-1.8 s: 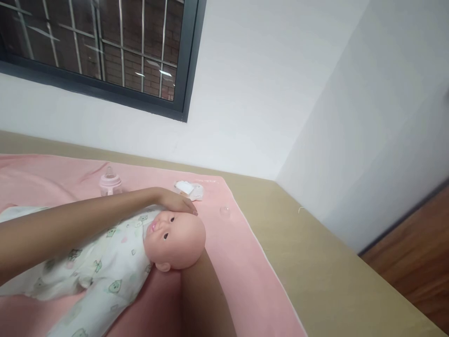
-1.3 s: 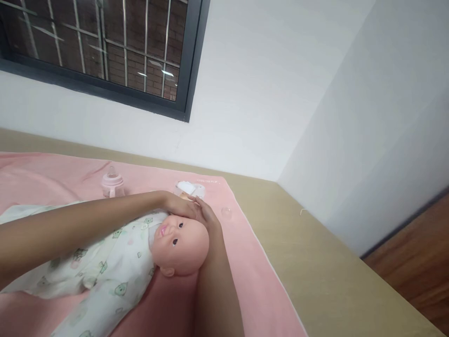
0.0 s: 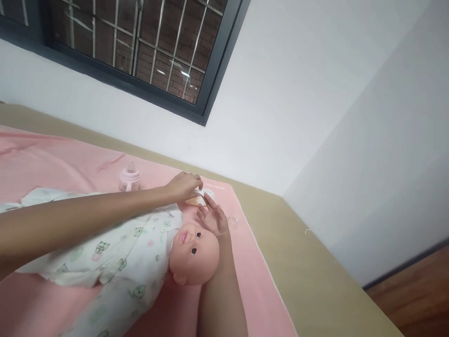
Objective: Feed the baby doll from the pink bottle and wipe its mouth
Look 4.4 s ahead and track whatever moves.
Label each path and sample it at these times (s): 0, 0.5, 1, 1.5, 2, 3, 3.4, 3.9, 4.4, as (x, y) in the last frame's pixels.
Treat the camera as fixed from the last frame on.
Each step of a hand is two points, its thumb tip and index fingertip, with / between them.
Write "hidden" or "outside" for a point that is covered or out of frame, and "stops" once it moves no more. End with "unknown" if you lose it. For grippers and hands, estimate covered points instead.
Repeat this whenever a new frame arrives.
white tissue: (199, 193) (181, 205) (163, 238) (164, 241) (167, 240) (175, 231) (176, 229) (176, 229) (178, 235)
left hand: (199, 194)/(200, 193) (195, 195)/(194, 199) (178, 232)/(179, 235) (179, 237)/(178, 239) (178, 231)/(179, 235) (183, 222)/(183, 224) (182, 223)/(184, 224) (184, 223)/(187, 221) (183, 227)/(188, 227)
right hand: (216, 203)/(206, 196) (215, 199)/(211, 192) (214, 198)/(211, 193) (209, 201)/(205, 197) (205, 201)/(202, 197) stops

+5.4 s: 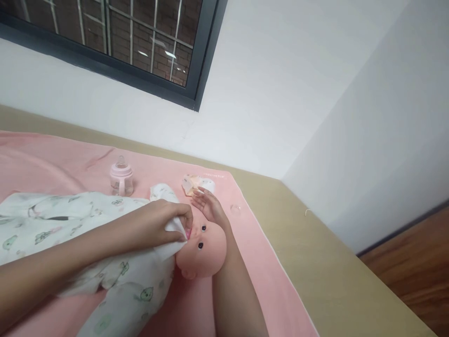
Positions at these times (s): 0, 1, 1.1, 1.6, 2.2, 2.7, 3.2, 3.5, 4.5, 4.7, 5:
white tissue: (175, 239) (174, 231) (175, 229) (182, 225) (184, 230) (185, 229) (176, 231) (175, 236) (175, 233) (177, 230) (179, 225)
left hand: (181, 235)/(186, 234) (179, 224)/(183, 221) (180, 221)/(185, 218) (182, 216)/(193, 213) (185, 221)/(194, 219) (185, 222)/(196, 217) (183, 225)/(191, 216) (178, 233)/(187, 231) (179, 227)/(186, 223) (179, 224)/(186, 220) (180, 220)/(188, 217)

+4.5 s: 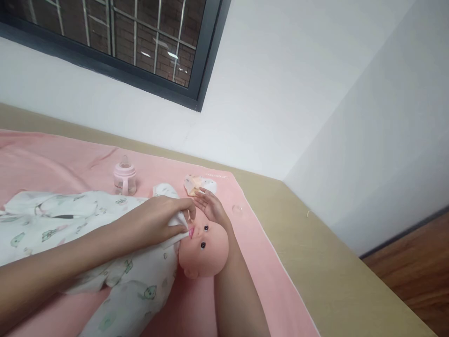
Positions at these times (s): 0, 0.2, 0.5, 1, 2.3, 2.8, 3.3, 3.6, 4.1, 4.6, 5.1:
white tissue: (177, 232) (180, 230) (182, 225) (184, 226) (187, 222) (189, 225) (190, 230) (190, 230) (181, 220) (169, 198) (169, 197)
left hand: (181, 226)/(189, 223) (182, 224)/(189, 220) (183, 219)/(191, 217) (183, 219)/(194, 216) (185, 217)/(196, 213) (186, 220)/(196, 217) (184, 224)/(194, 223) (183, 226)/(194, 227) (184, 213)/(192, 207) (177, 192)/(181, 186) (167, 183)/(173, 177)
right hand: (205, 193)/(201, 189) (205, 193)/(201, 189) (205, 192)/(201, 189) (205, 193)/(201, 190) (205, 193)/(201, 190) (205, 193)/(201, 189) (205, 193)/(201, 189) (204, 193)/(200, 190) (205, 192)/(201, 189) (178, 189)/(176, 198) (174, 196)/(170, 206)

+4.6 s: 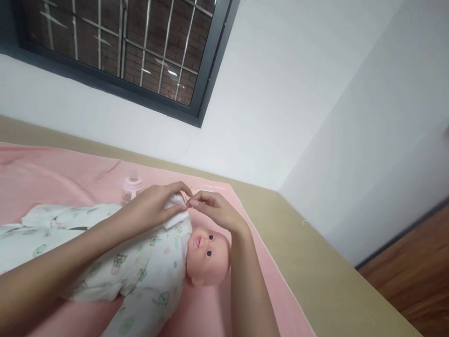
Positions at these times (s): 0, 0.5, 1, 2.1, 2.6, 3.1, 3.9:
white tissue: (176, 210) (176, 209) (210, 198) (202, 192) stops
pink baby bottle: (133, 187) (133, 187) (133, 187) (133, 187) hidden hidden (174, 196)
clear bottle cap: (236, 218) (236, 218) (236, 218) (236, 218) (236, 218) (237, 217) (206, 183)
left hand: (188, 205)/(190, 199) (179, 197)/(182, 190) (135, 158)/(130, 157) (127, 185)/(132, 170) unknown
right hand: (190, 202)/(186, 210) (185, 208)/(180, 217) (218, 195)/(217, 197) (229, 214)/(230, 205) (234, 217)/(239, 207) (234, 220)/(244, 211) (212, 193)/(225, 175)

